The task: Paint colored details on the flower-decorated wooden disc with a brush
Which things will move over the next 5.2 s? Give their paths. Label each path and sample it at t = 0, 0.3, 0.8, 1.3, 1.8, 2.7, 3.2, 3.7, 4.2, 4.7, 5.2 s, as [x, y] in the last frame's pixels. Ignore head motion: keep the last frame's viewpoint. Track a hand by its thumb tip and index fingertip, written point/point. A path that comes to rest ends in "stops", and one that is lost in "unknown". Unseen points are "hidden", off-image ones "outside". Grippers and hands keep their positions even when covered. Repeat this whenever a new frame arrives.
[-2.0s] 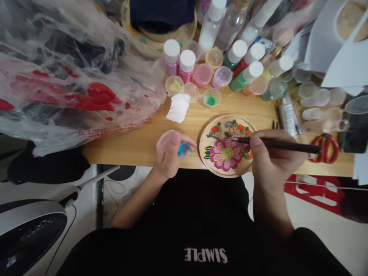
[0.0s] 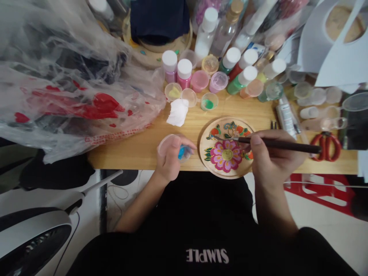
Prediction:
dark-handled paintbrush: [268, 143] [267, 142] [267, 142] [266, 141] [266, 142] [267, 143] [271, 144] [271, 164] [257, 164] [251, 154] [284, 145]
small clear cup of blue paint: [175, 150] [175, 150] [175, 149] [175, 150] [175, 149] [175, 149] [175, 150] [181, 155] [190, 163] [191, 161] [188, 152]
left hand: [178, 136]/[197, 153] [179, 137]/[197, 154] [176, 136]/[196, 153] [178, 136]/[197, 152] [177, 136]/[197, 152] [177, 136]/[197, 153] [177, 136]/[197, 152] [185, 145]/[203, 156] [200, 160]/[213, 165] [200, 156]/[216, 163] [193, 140]/[206, 157]
right hand: [250, 135]/[251, 139] [250, 135]/[250, 139] [248, 134]/[248, 136] [248, 134]/[248, 136] [248, 134]/[246, 136] [248, 136]/[249, 139] [253, 135]/[253, 139] [249, 155]/[249, 157] [233, 156]/[235, 160] [239, 147]/[237, 153] [273, 135]/[269, 142]

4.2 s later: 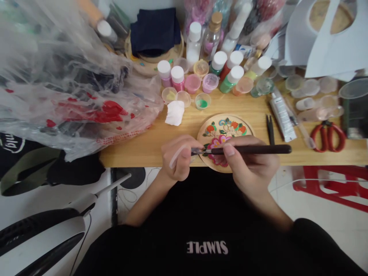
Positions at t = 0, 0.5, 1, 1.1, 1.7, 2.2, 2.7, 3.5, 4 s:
dark-handled paintbrush: [241, 150] [238, 143] [271, 134] [273, 133] [261, 135] [259, 139] [261, 143] [253, 155] [254, 155]
small clear cup of blue paint: [183, 154] [185, 153] [184, 146] [183, 146] stops
left hand: [189, 149]/[206, 156] [190, 147]/[209, 155] [186, 135]/[201, 151] stops
right hand: [221, 146]/[222, 149] [227, 138]/[226, 144] [261, 126]/[259, 133] [260, 124]/[259, 131] [243, 130]/[244, 133] [237, 136]/[239, 135] [238, 140]/[238, 138] [233, 151]/[234, 144] [233, 152]/[233, 146]

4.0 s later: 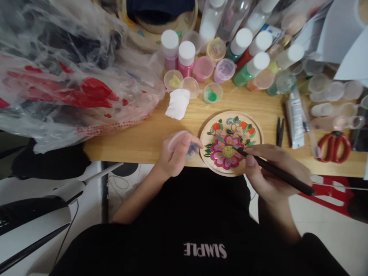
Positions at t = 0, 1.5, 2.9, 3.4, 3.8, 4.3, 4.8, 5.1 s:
dark-handled paintbrush: [267, 166] [253, 175] [256, 179] [255, 183] [261, 191] [256, 171] [249, 159] [264, 156]
small clear cup of blue paint: [183, 146] [183, 145] [189, 159] [190, 156] [189, 154] [189, 154] [190, 152] [189, 147]
left hand: [190, 133]/[205, 154] [189, 135]/[204, 153] [197, 155]/[214, 163] [199, 151]/[215, 162] [197, 148]/[214, 161] [196, 147]/[216, 161] [196, 140]/[214, 160] [195, 133]/[208, 154]
right hand: [241, 157]/[244, 152] [235, 163]/[237, 162] [229, 166]/[230, 172] [230, 169]/[231, 176] [232, 175]/[235, 182] [241, 157]/[236, 165] [247, 145]/[242, 158] [268, 141]/[258, 153]

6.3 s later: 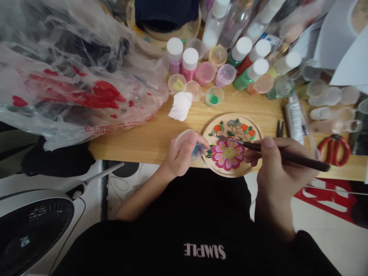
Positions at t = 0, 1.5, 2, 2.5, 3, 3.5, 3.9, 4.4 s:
right hand: [259, 137]/[258, 147] [251, 129]/[248, 146] [252, 129]/[247, 146] [250, 129]/[248, 145] [252, 126]/[249, 146] unknown

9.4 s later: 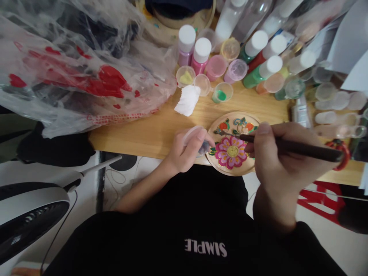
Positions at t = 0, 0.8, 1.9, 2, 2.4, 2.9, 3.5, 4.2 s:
dark-handled paintbrush: [282, 145] [282, 145] [288, 148] [289, 148] [284, 147] [280, 142] stops
right hand: [255, 127]/[254, 145] [256, 127]/[255, 145] [263, 128]/[259, 146] [264, 128]/[260, 145] [261, 129]/[260, 148] [259, 123]/[253, 139] stops

